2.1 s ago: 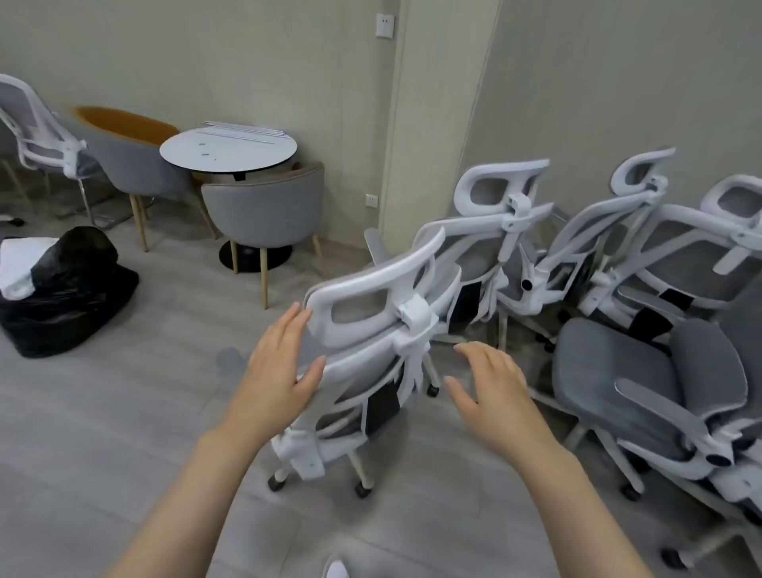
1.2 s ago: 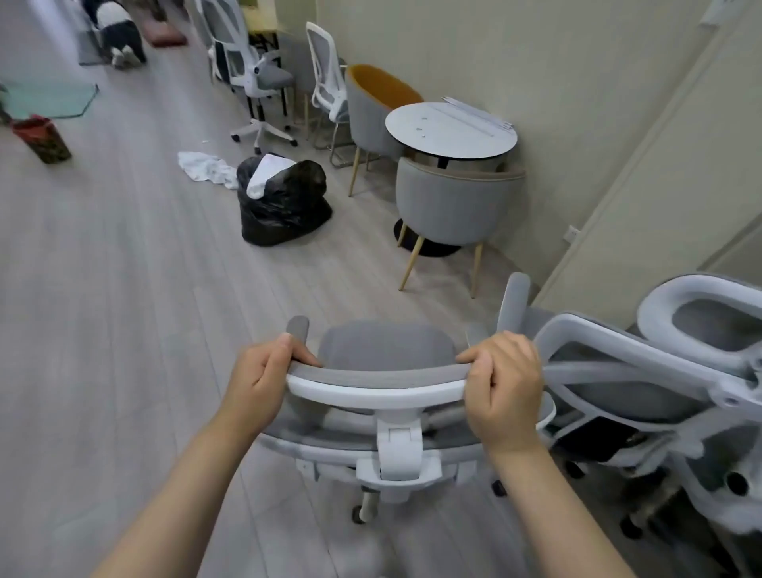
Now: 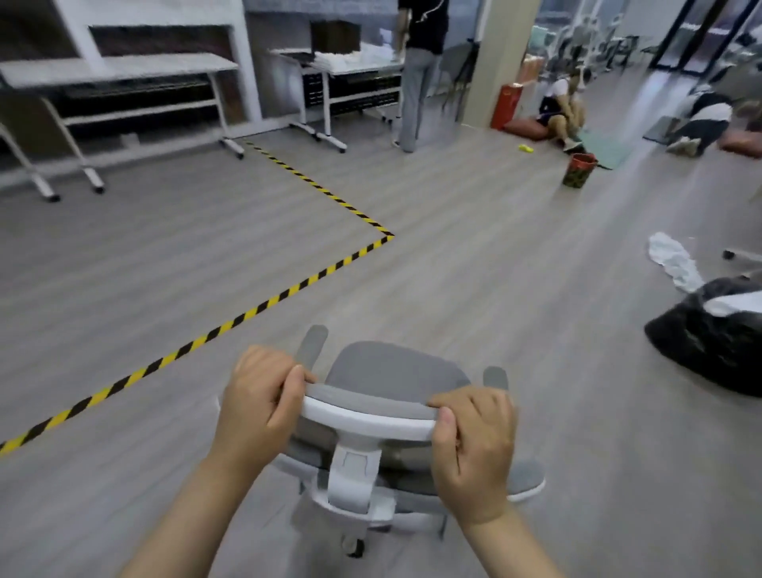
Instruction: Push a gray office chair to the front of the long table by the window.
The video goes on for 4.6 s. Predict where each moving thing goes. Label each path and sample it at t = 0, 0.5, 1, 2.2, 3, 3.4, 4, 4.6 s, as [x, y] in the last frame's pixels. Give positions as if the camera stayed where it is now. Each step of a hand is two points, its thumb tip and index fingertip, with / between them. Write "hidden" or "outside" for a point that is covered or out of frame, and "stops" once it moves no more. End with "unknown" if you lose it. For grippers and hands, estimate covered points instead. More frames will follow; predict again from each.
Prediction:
gray office chair with white frame: [375, 459] [119, 457] outside outside outside outside outside outside
left hand: [292, 363]/[306, 386] outside outside outside outside outside outside outside
right hand: [454, 399]/[433, 410] [165, 337]/[163, 353] outside outside outside outside outside outside

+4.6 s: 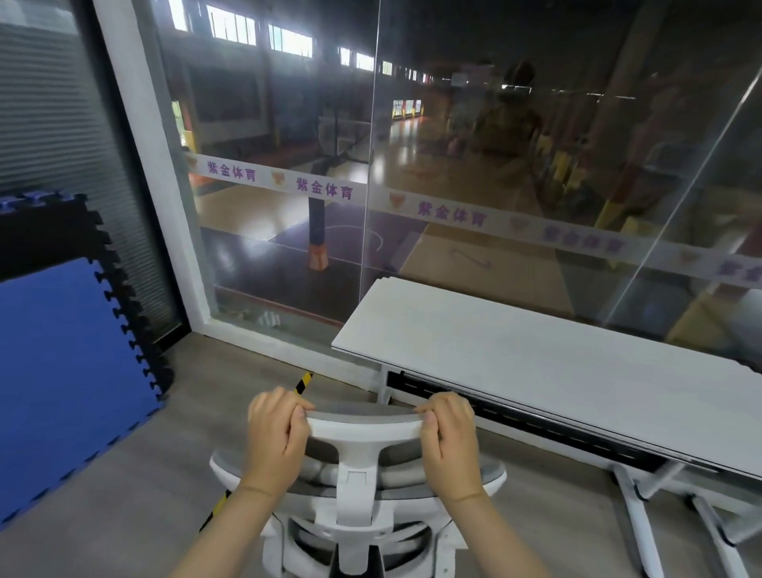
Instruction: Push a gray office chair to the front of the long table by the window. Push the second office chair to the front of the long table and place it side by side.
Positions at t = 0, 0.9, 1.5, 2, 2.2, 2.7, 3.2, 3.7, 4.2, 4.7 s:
gray office chair with white frame: [357, 507] [350, 460] stops
left hand: [294, 403]/[309, 418] [453, 476]/[471, 432] unknown
right hand: [434, 409]/[420, 418] [525, 529]/[555, 491] unknown

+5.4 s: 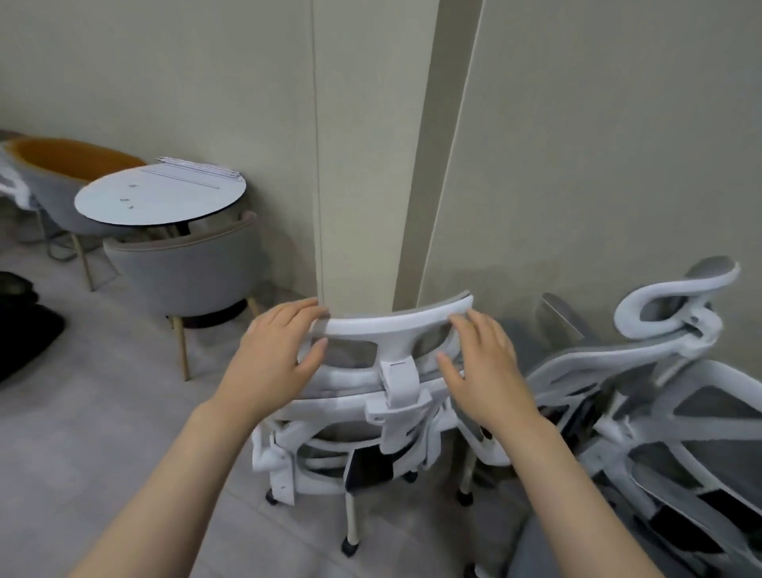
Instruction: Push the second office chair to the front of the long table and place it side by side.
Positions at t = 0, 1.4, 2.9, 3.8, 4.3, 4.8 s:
gray office chair with white frame: [369, 417] outside hidden hidden hidden hidden
right hand: [439, 350]/[451, 316] outside unknown

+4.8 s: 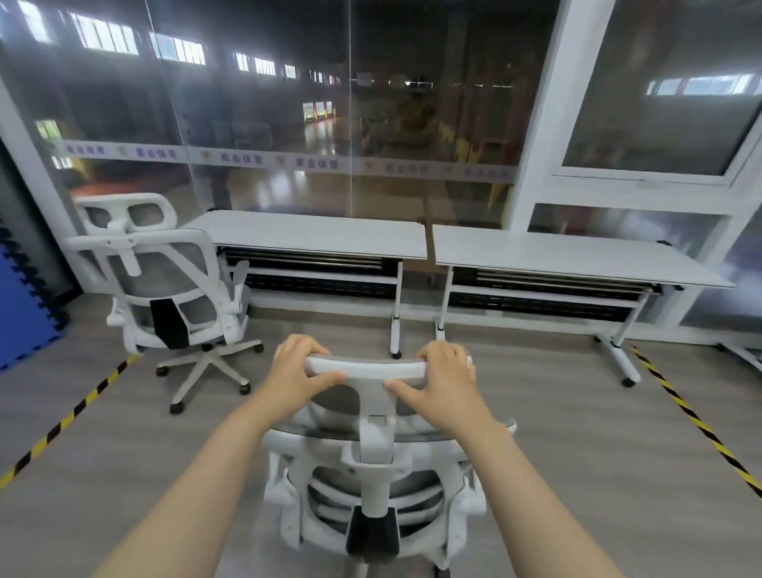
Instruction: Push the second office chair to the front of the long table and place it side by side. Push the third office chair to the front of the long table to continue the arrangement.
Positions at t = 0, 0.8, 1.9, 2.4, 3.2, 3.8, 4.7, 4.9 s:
gray office chair with white frame: [379, 471] [380, 273] [383, 216] [366, 286] stops
left hand: [342, 374]/[329, 363] [364, 241]/[357, 232] [354, 205]/[346, 195] [242, 250]/[220, 242] outside unknown
right hand: [388, 383]/[419, 364] [387, 238]/[401, 232] [374, 195]/[374, 195] [271, 221]/[264, 210] outside unknown

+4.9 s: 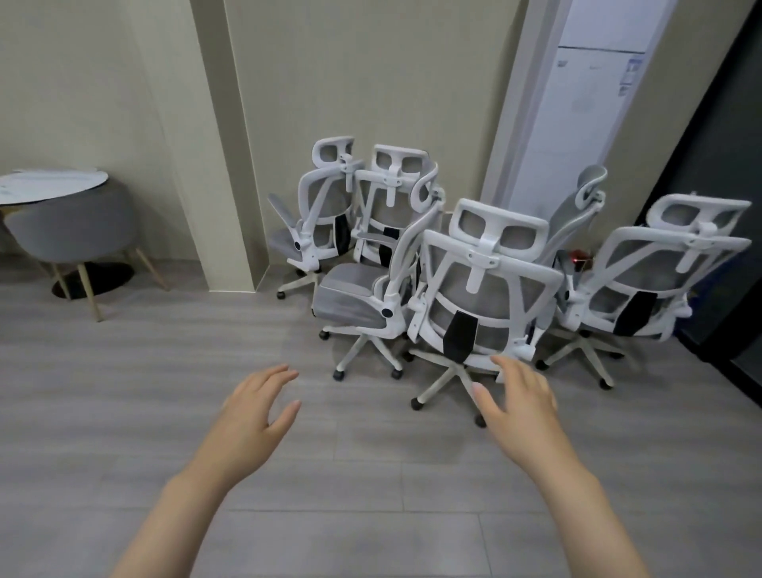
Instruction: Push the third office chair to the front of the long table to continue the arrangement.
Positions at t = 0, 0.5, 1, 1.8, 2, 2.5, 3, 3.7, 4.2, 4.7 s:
gray office chair with white frame: [479, 304] [479, 304] [479, 304] [475, 303] [472, 304] [484, 324] [498, 377] [467, 508] outside outside
left hand: [295, 404]/[294, 375] [363, 273]/[363, 263] [426, 222]/[429, 216] [479, 193]/[479, 206] [474, 195]/[472, 208] [487, 200]/[486, 212] [522, 227]/[519, 243] [553, 332]/[531, 344] [571, 489]/[540, 502] outside
right hand: [477, 385]/[492, 357] [468, 279]/[481, 267] [496, 228]/[508, 220] [535, 213]/[527, 224] [529, 214]/[520, 218] [524, 230]/[515, 242] [525, 267]/[511, 276] [458, 368]/[462, 389] [370, 537]/[387, 570] outside

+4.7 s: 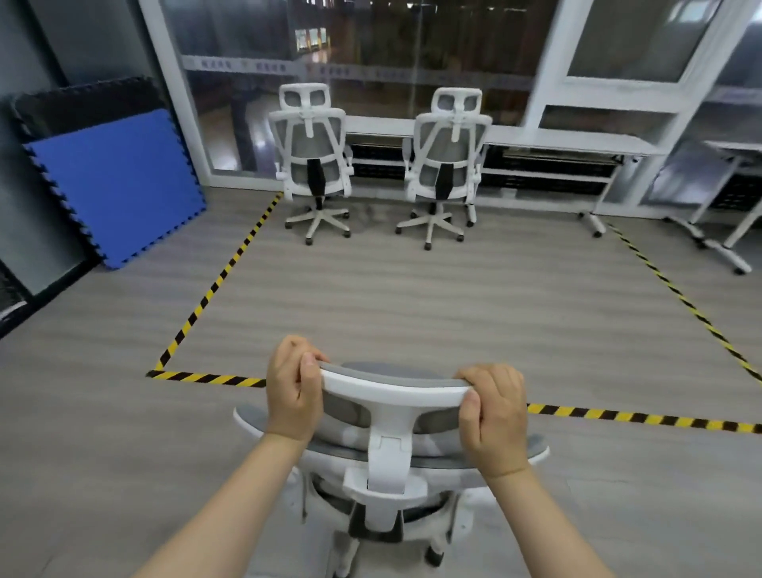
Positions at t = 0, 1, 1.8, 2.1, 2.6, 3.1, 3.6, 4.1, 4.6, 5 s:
gray office chair with white frame: [387, 465] [485, 232] [513, 166] [525, 152] [541, 133] [546, 123] [554, 114] [558, 109] stops
left hand: [304, 347]/[321, 365] [449, 179]/[454, 189] [491, 132]/[494, 138] [502, 122]/[507, 126] [521, 108]/[522, 114] [532, 100]/[531, 107] [537, 95]/[538, 100] [540, 91]/[540, 97] [542, 94]/[542, 92] [508, 107]/[506, 102]
right hand: [473, 381]/[460, 378] [529, 201]/[523, 206] [547, 146]/[542, 152] [553, 135]/[549, 139] [566, 119]/[562, 121] [574, 109]/[569, 112] [575, 101]/[571, 104] [576, 97]/[570, 101] [570, 93]/[566, 94] [525, 101]/[521, 96]

